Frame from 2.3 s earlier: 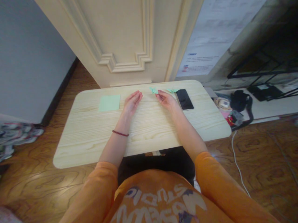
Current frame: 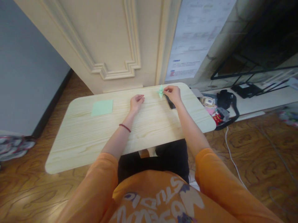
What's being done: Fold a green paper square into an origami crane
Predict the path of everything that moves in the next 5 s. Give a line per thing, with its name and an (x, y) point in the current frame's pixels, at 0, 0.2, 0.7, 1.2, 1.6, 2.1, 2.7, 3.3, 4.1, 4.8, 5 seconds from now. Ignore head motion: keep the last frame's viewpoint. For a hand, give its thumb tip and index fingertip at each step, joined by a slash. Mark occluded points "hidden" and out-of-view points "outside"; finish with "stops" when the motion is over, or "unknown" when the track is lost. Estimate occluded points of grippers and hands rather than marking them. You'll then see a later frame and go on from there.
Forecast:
green paper square: (102, 108) (102, 108) (102, 108) (102, 108) (102, 108) (102, 108) (102, 108) (104, 107) (132, 97) (136, 98) (135, 100)
left hand: (145, 98)/(144, 96) (145, 98)/(144, 96) (143, 98)/(144, 96) (143, 97)/(143, 96) (133, 98)/(134, 96) (114, 106)/(110, 102) (114, 104)/(115, 104) (114, 105)/(115, 102) (124, 92)/(121, 90) (134, 97)/(132, 98) (135, 98)/(134, 99)
right hand: (163, 92)/(163, 92) (163, 95)/(162, 95) (165, 95)/(164, 94) (166, 92)/(163, 91) (150, 89)/(149, 89) (131, 100)/(129, 100) (133, 105)/(130, 103) (134, 103)/(132, 102) (136, 96)/(139, 97) (142, 98)/(139, 92) (142, 102)/(138, 99)

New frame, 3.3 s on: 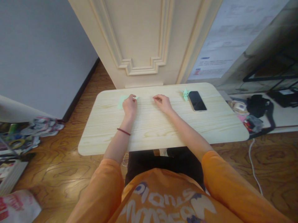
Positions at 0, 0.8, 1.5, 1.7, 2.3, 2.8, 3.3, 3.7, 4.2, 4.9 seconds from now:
green paper square: (128, 101) (155, 94) (159, 95) (158, 96) (160, 95) (164, 96) (166, 94) (165, 99) stops
left hand: (136, 100)/(137, 97) (147, 88)/(144, 86) (157, 93)/(154, 94) (158, 95)/(155, 95) (160, 99)/(157, 94) (161, 93)/(160, 95) (164, 96)/(160, 96) stops
right hand: (155, 100)/(152, 99) (160, 93)/(161, 94) (165, 96)/(163, 90) (165, 100)/(161, 96) (166, 96)/(165, 97) (167, 94)/(170, 95) (165, 95)/(165, 93) (163, 98)/(162, 97) (164, 96)/(164, 97) (163, 98)/(165, 99)

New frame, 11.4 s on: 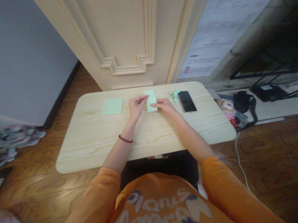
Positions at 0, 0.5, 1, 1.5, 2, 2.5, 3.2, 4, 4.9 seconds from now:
left hand: (148, 98)/(148, 97) (150, 101)/(148, 96) (151, 102)/(149, 97) (149, 101)/(146, 96) (148, 100)/(144, 95) (146, 99)/(143, 95) (154, 104)/(151, 99) (153, 102)/(150, 98) (150, 102)/(147, 96)
right hand: (150, 106)/(151, 105) (150, 106)/(152, 105) (153, 100)/(153, 102) (152, 98)/(157, 106) (151, 98)/(157, 108) (151, 99)/(157, 108) (155, 95)/(159, 102) (155, 94)/(159, 101) (153, 97)/(158, 103)

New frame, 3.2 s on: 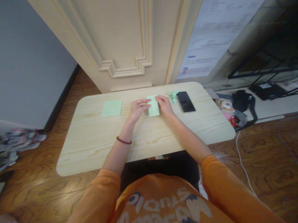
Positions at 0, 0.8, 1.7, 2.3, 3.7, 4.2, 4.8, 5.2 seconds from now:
green paper square: (153, 105) (152, 104) (150, 103) (146, 106) (138, 102) (146, 106) (148, 103) (147, 103)
left hand: (152, 105)/(150, 101) (151, 103)/(148, 99) (149, 103)/(146, 97) (149, 102)/(142, 95) (140, 97)/(134, 96) (146, 101)/(143, 98) (147, 99)/(146, 98) (150, 100)/(147, 100)
right hand: (154, 96)/(158, 103) (154, 95)/(158, 102) (152, 98)/(157, 104) (149, 103)/(153, 107) (153, 103)/(153, 104) (150, 106)/(148, 106) (150, 103)/(153, 104) (149, 104)/(154, 101)

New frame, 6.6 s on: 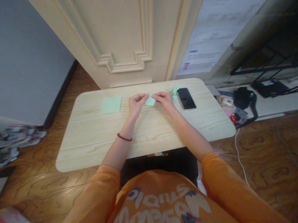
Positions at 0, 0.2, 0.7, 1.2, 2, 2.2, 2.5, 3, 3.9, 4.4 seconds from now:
right hand: (152, 96)/(153, 97) (152, 96)/(153, 97) (152, 96)/(153, 97) (152, 96)/(154, 98) (152, 96)/(154, 98) (151, 96)/(154, 98) (151, 96)/(154, 98) (152, 94)/(154, 99) (147, 100)/(153, 104) (147, 100)/(155, 104)

